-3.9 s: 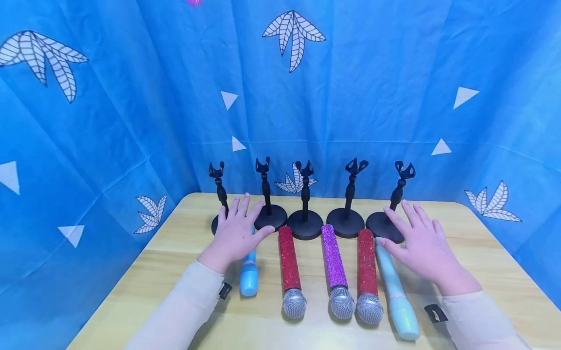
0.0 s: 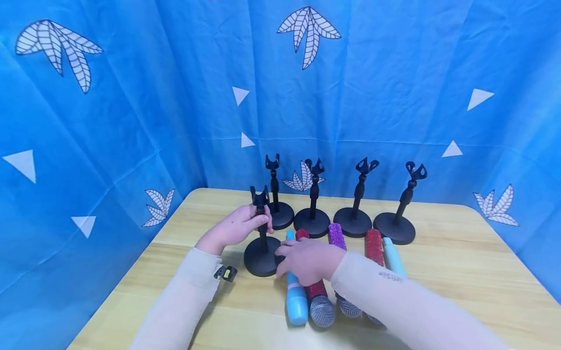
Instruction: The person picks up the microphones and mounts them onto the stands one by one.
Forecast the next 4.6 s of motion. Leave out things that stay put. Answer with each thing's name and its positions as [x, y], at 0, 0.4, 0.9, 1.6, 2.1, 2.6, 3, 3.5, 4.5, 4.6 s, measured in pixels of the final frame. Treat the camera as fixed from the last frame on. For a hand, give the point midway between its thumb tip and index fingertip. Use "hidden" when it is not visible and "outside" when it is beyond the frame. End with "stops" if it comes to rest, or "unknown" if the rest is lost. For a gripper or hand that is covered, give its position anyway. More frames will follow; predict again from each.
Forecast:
bright blue toy microphone: [295, 282] [291, 281] [290, 280] [280, 257] [287, 198] [276, 174] [259, 175] stops
right hand: [285, 278] [285, 281] [284, 279] [275, 257] [275, 203] [259, 180] [245, 183] [245, 194] stops

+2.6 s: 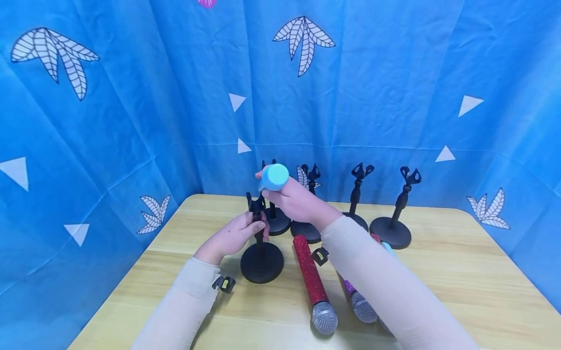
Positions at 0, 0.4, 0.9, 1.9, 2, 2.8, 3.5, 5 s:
bright blue toy microphone: [273, 179] [257, 180] [256, 187] [257, 182] [257, 183] [256, 190] [257, 195] [257, 207]
right hand: [256, 185] [242, 188] [242, 199] [242, 203] [242, 203] [242, 202] [242, 202] [245, 215]

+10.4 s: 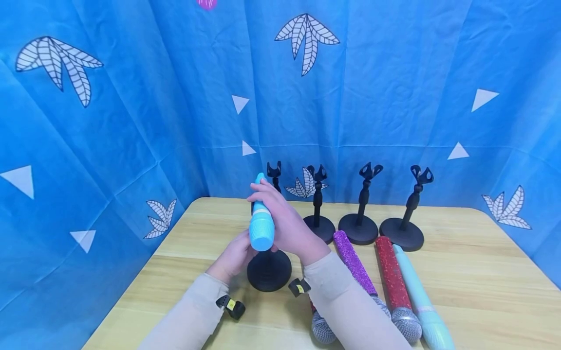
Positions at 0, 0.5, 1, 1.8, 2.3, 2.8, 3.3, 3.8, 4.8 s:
right hand: [250, 221] [249, 216] [250, 223] [249, 214] [249, 214] [249, 214] [249, 215] [249, 215] [246, 208]

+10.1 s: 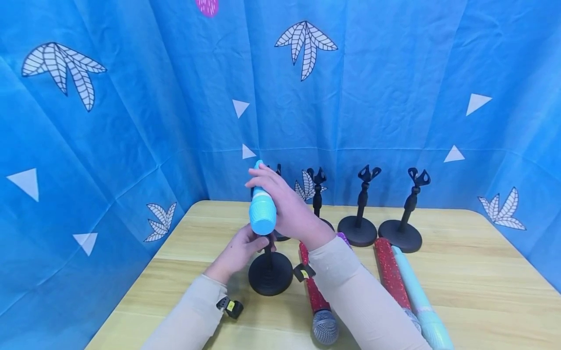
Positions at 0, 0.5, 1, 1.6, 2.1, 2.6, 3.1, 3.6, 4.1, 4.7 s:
black microphone stand: [268, 249] [268, 249] [267, 248] [259, 240] [240, 217] [240, 211] stops
bright blue toy microphone: [262, 198] [262, 198] [262, 197] [251, 191] [229, 174] [229, 167] stops
red glitter microphone: [316, 293] [316, 293] [316, 293] [316, 293] [316, 293] [316, 293] [316, 293] [316, 293] [318, 289] [314, 277]
left hand: [268, 236] [268, 235] [268, 237] [257, 231] [240, 213] [240, 204] [240, 202] [238, 198] [233, 198] [234, 204]
right hand: [249, 199] [249, 203] [249, 199] [239, 194] [221, 176] [221, 167] [234, 176] [284, 237] [309, 274] [309, 269]

